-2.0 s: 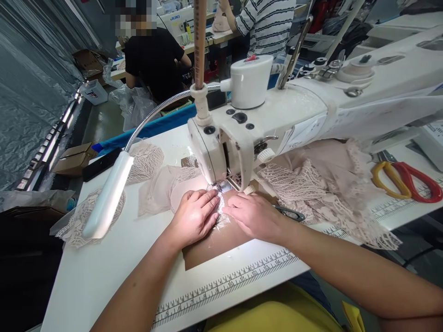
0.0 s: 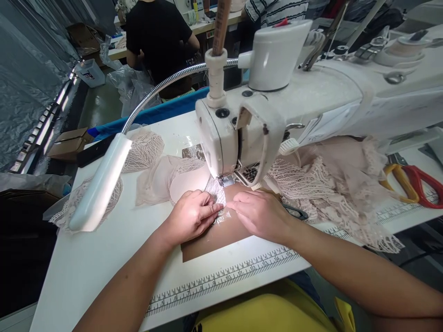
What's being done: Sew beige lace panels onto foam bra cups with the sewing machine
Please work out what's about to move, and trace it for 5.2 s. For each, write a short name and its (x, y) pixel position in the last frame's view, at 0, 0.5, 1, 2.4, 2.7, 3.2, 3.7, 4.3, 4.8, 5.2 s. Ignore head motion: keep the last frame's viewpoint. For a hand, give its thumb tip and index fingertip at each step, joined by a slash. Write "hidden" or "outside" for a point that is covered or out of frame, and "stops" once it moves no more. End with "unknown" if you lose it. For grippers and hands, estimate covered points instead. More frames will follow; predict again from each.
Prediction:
foam bra cup with beige lace: (194, 186) (194, 186) (196, 186) (194, 202) (194, 203) (193, 201) (194, 198) (193, 199) (193, 193) (190, 190)
left hand: (217, 213)/(223, 208) (216, 211)/(224, 203) (219, 204)/(223, 194) (214, 208)/(214, 200) (220, 207)/(223, 193) (221, 204)/(224, 189) (213, 212)/(216, 216) (221, 214)/(226, 204) (216, 206)/(223, 195) (210, 203)/(221, 191)
right hand: (238, 207)/(230, 210) (237, 208)/(228, 209) (237, 208)/(230, 210) (238, 197)/(226, 194) (234, 200)/(227, 199) (233, 200)/(229, 202) (237, 199)/(224, 196) (232, 208)/(238, 214) (231, 205)/(234, 210) (230, 206)/(231, 207)

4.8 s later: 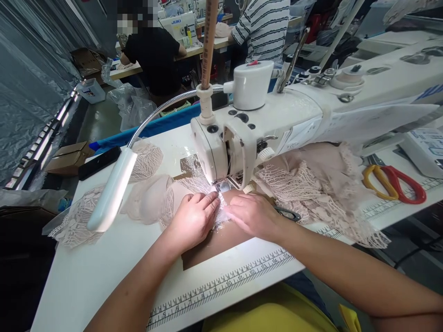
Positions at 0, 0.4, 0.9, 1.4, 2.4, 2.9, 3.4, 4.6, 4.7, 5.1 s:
foam bra cup with beige lace: (192, 200) (188, 197) (180, 192) (172, 206) (209, 262) (209, 273) (211, 274) (223, 278) stops
black thread snips: (287, 214) (287, 214) (287, 214) (263, 207) (241, 219) (218, 225) (220, 227) (225, 228) (225, 231) (221, 225)
left hand: (214, 212)/(220, 201) (208, 209)/(219, 197) (203, 200)/(207, 187) (200, 218)/(206, 214) (205, 224)/(204, 225) (210, 234)/(216, 229) (214, 236)/(211, 241) (194, 261)/(191, 257) (203, 268)/(199, 260) (205, 236)/(208, 234)
right hand: (228, 210)/(231, 215) (227, 211)/(228, 213) (223, 211)/(218, 201) (265, 216)/(255, 210) (246, 222)/(228, 211) (213, 231)/(205, 226) (214, 230)/(208, 228) (215, 233)/(214, 236) (215, 236)/(213, 237) (219, 229)/(212, 220)

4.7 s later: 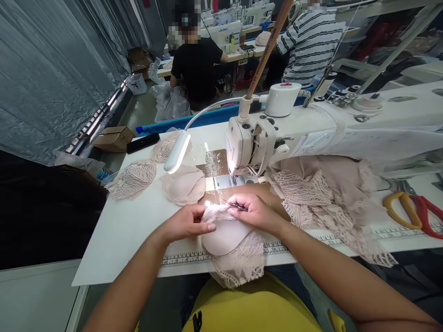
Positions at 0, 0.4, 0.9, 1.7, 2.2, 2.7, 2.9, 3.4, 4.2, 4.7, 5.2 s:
foam bra cup with beige lace: (228, 239) (230, 238) (231, 236) (234, 229) (249, 231) (242, 232) stops
foam bra cup with beige lace: (184, 186) (184, 186) (184, 186) (184, 186) (194, 213) (196, 219) (196, 220) (200, 226) (203, 226) (196, 224) (204, 226)
black thread snips: (237, 207) (236, 201) (235, 208) (241, 197) (243, 224) (228, 197) (227, 197) (226, 192) (223, 192) (223, 196) (228, 197)
left hand: (216, 227)/(212, 225) (221, 208)/(222, 210) (225, 212)/(224, 216) (207, 198)/(209, 194) (202, 189)/(199, 193) (204, 194)/(207, 188) (212, 203)/(213, 179) (219, 204)/(220, 207) (222, 203)/(222, 208) (203, 207)/(204, 204) (218, 205)/(215, 205)
right hand: (229, 210)/(226, 212) (233, 205)/(227, 199) (229, 213)/(223, 210) (238, 200)/(237, 202) (252, 223)/(254, 229) (218, 199)/(231, 206) (220, 199)/(233, 207) (227, 196)/(219, 192) (221, 202)/(218, 192) (217, 202)/(217, 206) (221, 201)/(220, 204)

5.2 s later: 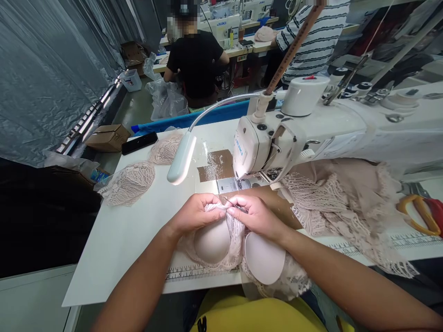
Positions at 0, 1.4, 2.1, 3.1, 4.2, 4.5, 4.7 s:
foam bra cup with beige lace: (266, 259) (266, 259) (266, 259) (266, 259) (266, 259) (257, 262) (212, 279)
foam bra cup with beige lace: (213, 241) (214, 245) (230, 219) (228, 195) (219, 191) (217, 196) (216, 196)
black thread snips: (235, 205) (231, 207) (250, 204) (247, 204) (271, 206) (295, 228) (269, 212)
left hand: (225, 213)/(221, 213) (233, 216)/(223, 224) (219, 189)/(218, 192) (228, 199)/(239, 186) (225, 195)/(236, 184) (223, 201)/(228, 189) (211, 210)/(214, 205)
right hand: (228, 209)/(227, 212) (228, 209)/(229, 210) (254, 207)/(240, 199) (252, 204)/(247, 202) (264, 215)/(263, 206) (278, 227)/(286, 232) (254, 216)/(256, 219)

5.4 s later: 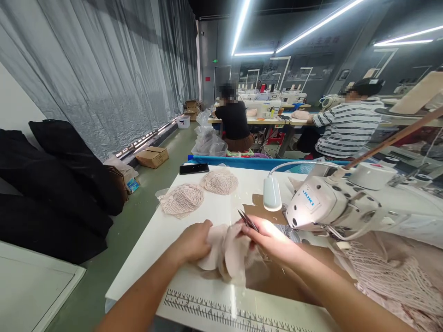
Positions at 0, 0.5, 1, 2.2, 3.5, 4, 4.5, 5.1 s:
foam bra cup with beige lace: (239, 253) hidden hidden hidden (265, 316) outside (320, 321) outside
foam bra cup with beige lace: (214, 249) hidden hidden hidden (254, 252) (259, 252) (201, 244) (201, 244)
black thread snips: (249, 222) (234, 202) (409, 289) outside (298, 286) (368, 293) stops
beige lace fabric panel: (384, 275) (384, 275) (386, 284) outside hidden hidden hidden hidden
left hand: (205, 241)/(211, 235) (189, 202)/(189, 192) unknown
right hand: (241, 225)/(238, 230) (239, 207)/(230, 205) (406, 285)/(396, 271) unknown

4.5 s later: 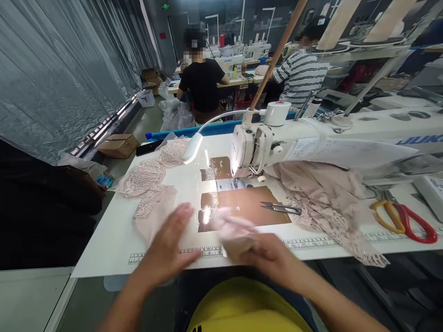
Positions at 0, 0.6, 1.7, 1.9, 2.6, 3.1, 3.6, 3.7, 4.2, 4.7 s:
foam bra cup with beige lace: (235, 234) (235, 275) (234, 248) (231, 235) (221, 250) (225, 249) stops
left hand: (195, 249)/(195, 214) (220, 274)/(228, 237) (187, 229)/(214, 228) (205, 237)/(225, 225) (219, 262)/(218, 230) (221, 250)/(222, 238) (221, 232)/(217, 231) (219, 231)/(213, 230) (215, 226)/(208, 237) (216, 219)/(217, 228)
right hand: (235, 260)/(235, 268) (229, 263)/(229, 268) (248, 220)/(248, 231) (240, 223)/(245, 237) (227, 252)/(232, 258) (229, 238)/(236, 246) (229, 232)/(230, 231) (230, 229)/(231, 229) (233, 228)/(228, 229) (233, 231)/(228, 232)

